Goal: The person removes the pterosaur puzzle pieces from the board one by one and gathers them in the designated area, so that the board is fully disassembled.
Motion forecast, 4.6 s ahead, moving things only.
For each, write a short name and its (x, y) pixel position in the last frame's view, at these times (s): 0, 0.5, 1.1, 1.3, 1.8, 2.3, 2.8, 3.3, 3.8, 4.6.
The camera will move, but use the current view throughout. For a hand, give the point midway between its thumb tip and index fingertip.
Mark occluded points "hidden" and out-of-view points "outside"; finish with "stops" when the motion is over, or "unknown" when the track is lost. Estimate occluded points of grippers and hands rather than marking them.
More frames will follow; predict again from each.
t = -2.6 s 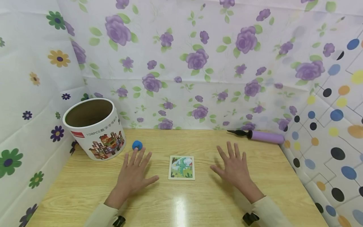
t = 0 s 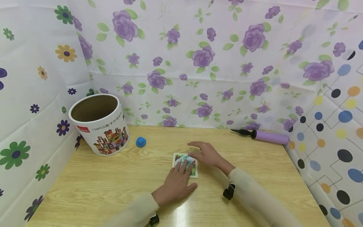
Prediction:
white puzzle piece with dark tree corner: (178, 158) (178, 158) (178, 158) (178, 158) (178, 158) (178, 157) (179, 156) (193, 153) (205, 154) (207, 157)
right hand: (186, 148) (181, 149) (176, 155) (176, 156) (176, 156) (176, 156) (177, 152) (191, 148) (203, 148) (204, 152)

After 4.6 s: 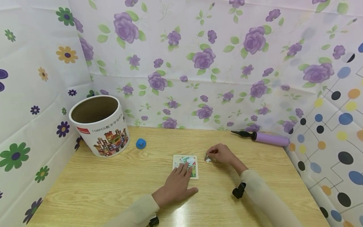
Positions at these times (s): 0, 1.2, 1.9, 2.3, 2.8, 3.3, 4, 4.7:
white and teal puzzle piece: (185, 160) (185, 160) (185, 160) (186, 160) (186, 160) (186, 160) (202, 155) (217, 158)
right hand: (204, 154) (194, 151) (183, 154) (181, 156) (181, 156) (182, 155) (198, 150) (213, 153)

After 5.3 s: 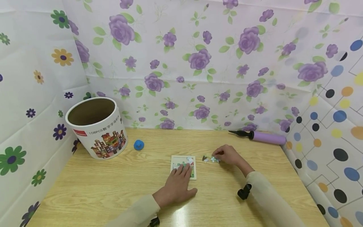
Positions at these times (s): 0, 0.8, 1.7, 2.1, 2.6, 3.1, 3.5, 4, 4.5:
pale blue puzzle piece with red mark: (191, 161) (191, 161) (191, 161) (191, 160) (191, 160) (192, 157) (205, 156) (220, 157) (224, 160)
right hand: (210, 155) (201, 153) (187, 155) (187, 157) (187, 157) (191, 152) (202, 152) (217, 153) (221, 155)

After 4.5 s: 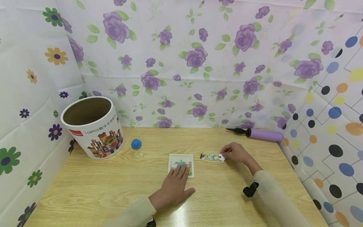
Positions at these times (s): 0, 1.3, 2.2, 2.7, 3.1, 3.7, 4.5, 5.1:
white puzzle piece with green edge: (174, 165) (174, 165) (174, 165) (174, 165) (174, 165) (174, 164) (175, 163) (192, 161)
right hand: (218, 152) (204, 152) (178, 154) (171, 157) (170, 161) (170, 161) (171, 157) (187, 156)

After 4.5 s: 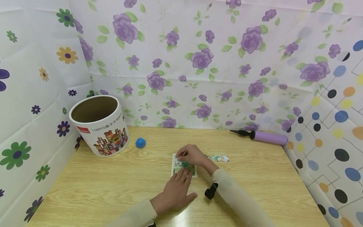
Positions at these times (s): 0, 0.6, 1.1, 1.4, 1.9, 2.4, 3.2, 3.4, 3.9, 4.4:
white puzzle piece with green edge: (179, 163) (195, 161) (206, 164) (207, 166) stops
right hand: (175, 157) (191, 156) (202, 159) (203, 161) (203, 162) (198, 160) (186, 158) (183, 158) stops

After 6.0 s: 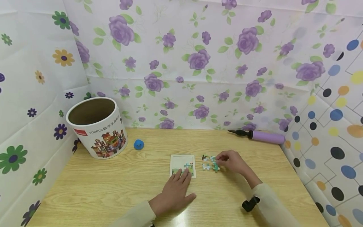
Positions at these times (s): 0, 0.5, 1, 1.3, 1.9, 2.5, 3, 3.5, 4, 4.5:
light blue and green puzzle piece: (189, 166) (189, 166) (189, 166) (189, 166) (189, 166) (189, 166) (189, 166) (192, 163) (208, 161) (222, 164)
right hand: (213, 160) (213, 161) (208, 158) (199, 159) (187, 161) (185, 162) (185, 161) (190, 157) (205, 156) (218, 159)

